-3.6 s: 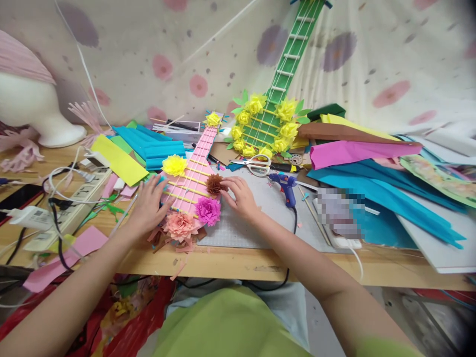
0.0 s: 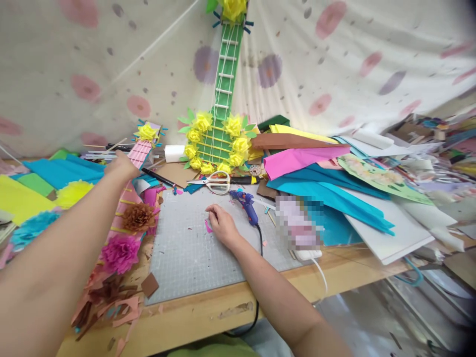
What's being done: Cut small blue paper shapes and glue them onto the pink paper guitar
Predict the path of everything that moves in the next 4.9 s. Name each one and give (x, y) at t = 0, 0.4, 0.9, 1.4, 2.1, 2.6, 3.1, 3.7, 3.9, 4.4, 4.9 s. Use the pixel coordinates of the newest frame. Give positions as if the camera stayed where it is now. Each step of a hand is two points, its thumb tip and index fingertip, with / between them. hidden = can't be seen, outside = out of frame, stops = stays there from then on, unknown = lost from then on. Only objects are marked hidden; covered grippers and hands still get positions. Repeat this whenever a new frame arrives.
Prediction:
plastic pack of colored tissue paper: hidden hidden hidden hidden hidden hidden hidden hidden hidden (295, 130) (308, 110)
brown folded tissue sheet: (286, 142) (286, 142) (285, 140) (293, 138) (301, 151) (314, 151) (306, 157) stops
yellow folded tissue sheet: (297, 133) (297, 133) (297, 133) (297, 133) (297, 133) (297, 133) (297, 133) (295, 130) (293, 129) (279, 130) (285, 137)
right hand: (211, 214)/(205, 212) (218, 215)/(215, 212) (270, 154)/(271, 149) (275, 142)/(273, 140) (291, 150)/(287, 151) (277, 162)/(278, 147) (281, 148)/(282, 149) (283, 141)/(284, 138) (279, 144)/(282, 135) (293, 129)/(294, 129) (317, 111)/(312, 96)

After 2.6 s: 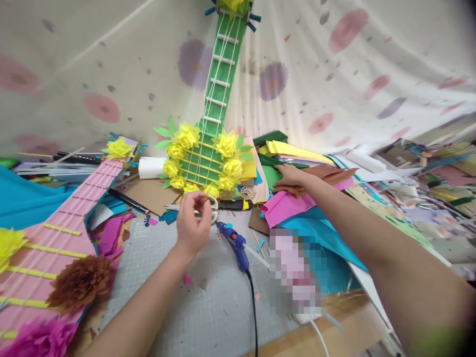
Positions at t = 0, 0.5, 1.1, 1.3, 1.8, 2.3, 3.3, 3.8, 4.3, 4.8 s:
plastic pack of colored tissue paper: hidden hidden hidden hidden (295, 151) (318, 140) (241, 230) (206, 262) (257, 220) (231, 337)
brown folded tissue sheet: (314, 178) (305, 184) stops
yellow folded tissue sheet: (297, 152) (297, 152) (293, 151) (292, 149) (275, 149) (289, 189) stops
left hand: (208, 204)/(208, 199) (230, 204)/(233, 200) (194, 204)/(195, 199) (190, 203)/(191, 197) (184, 199)/(184, 194) (209, 206)/(203, 197) (198, 234)/(199, 215) (98, 324)/(125, 284) (138, 316)/(120, 271) (135, 280)/(151, 253)
right hand: (273, 186)/(274, 168) (279, 171)/(279, 171) (281, 163)/(281, 158) (275, 165)/(279, 154) (293, 151)/(293, 150) (330, 144)/(324, 125) (208, 300)/(222, 275) (247, 234)/(223, 217) (248, 203)/(241, 188) (197, 306)/(178, 271)

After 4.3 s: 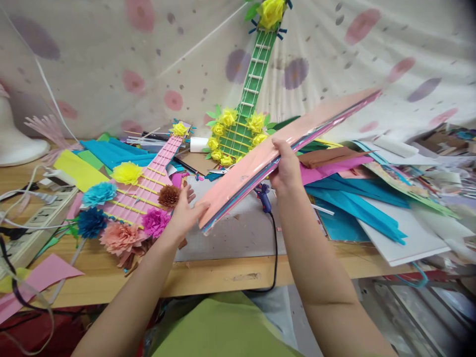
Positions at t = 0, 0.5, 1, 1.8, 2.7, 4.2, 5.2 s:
plastic pack of colored tissue paper: (279, 154) (261, 209) (250, 237) (259, 243) (262, 223) (268, 239) (253, 232)
left hand: (209, 201)/(196, 185) (215, 172)/(215, 173) (215, 196)/(221, 191) (205, 184)/(206, 189) (199, 171)/(203, 160) (198, 168)/(200, 164) (204, 198)/(207, 194)
right hand: (274, 138)/(269, 137) (243, 191)/(231, 179) (226, 222)/(235, 197) (224, 173)/(217, 177) unknown

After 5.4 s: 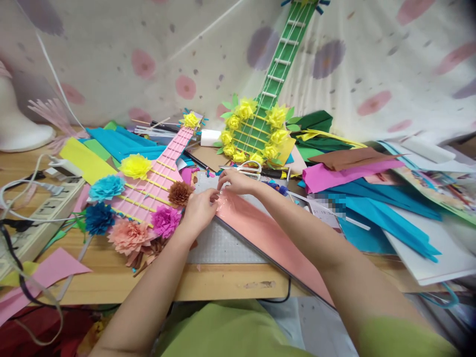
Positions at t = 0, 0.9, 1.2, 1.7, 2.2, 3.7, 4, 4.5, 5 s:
plastic pack of colored tissue paper: (268, 237) (274, 237) (277, 239) (279, 242) (279, 241) (274, 237) (274, 237) (274, 239) (280, 242)
left hand: (218, 202)/(221, 194) (215, 193)/(202, 184) (219, 191)/(202, 182) (217, 188)/(205, 181) (217, 189)/(209, 184) (228, 198)/(214, 187) stops
right hand: (225, 188)/(218, 191) (233, 186)/(232, 187) (234, 185)/(226, 186) (225, 193)/(218, 191) (221, 178)/(219, 183) (229, 193)/(220, 188) (232, 192)/(224, 186) (234, 191)/(225, 185) (228, 195)/(218, 192)

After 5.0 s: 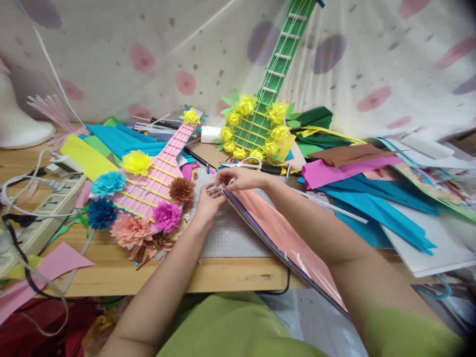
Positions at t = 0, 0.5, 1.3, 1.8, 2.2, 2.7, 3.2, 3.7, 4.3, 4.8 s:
plastic pack of colored tissue paper: (279, 236) (281, 239) (264, 228) (273, 243) (273, 244) (272, 242) (279, 240) stops
left hand: (229, 196)/(215, 185) (228, 196)/(215, 185) (227, 196)/(216, 180) (222, 182)/(224, 180) (216, 199)/(220, 196) (221, 198)/(220, 195) (230, 193)/(227, 194) (226, 197)/(227, 193) (226, 199)/(228, 194) (221, 200)/(226, 195)
right hand: (228, 190)/(219, 188) (230, 186)/(223, 185) (221, 194)/(216, 192) (213, 199)/(212, 199) (217, 206)/(215, 201) (217, 202)/(215, 198) (227, 211)/(228, 174) (231, 211)/(228, 176) stops

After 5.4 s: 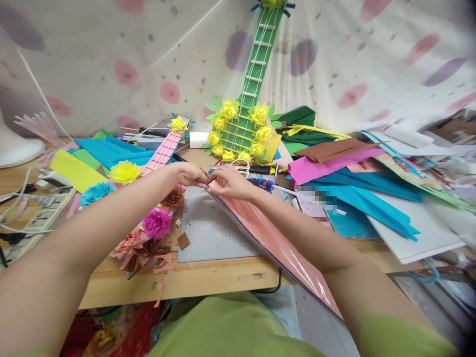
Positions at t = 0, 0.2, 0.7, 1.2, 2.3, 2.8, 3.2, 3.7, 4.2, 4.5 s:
dark blue folded tissue sheet: hidden hidden (209, 181) (208, 176) (201, 181) (198, 177) (186, 165) (192, 171) (194, 152) (166, 134)
left hand: (208, 188)/(215, 182) (207, 186)/(213, 180) (207, 182)/(212, 177) (202, 176)/(211, 172) (204, 186)/(205, 181) (199, 175)/(202, 171) (174, 153)/(179, 149) unknown
right hand: (207, 191)/(209, 184) (207, 189)/(209, 183) (208, 187)/(206, 178) (209, 186)/(209, 182) (199, 199)/(205, 174) (205, 198)/(208, 177) (205, 197)/(208, 175) (212, 197)/(213, 177) (215, 181)/(225, 167) (218, 180)/(223, 181)

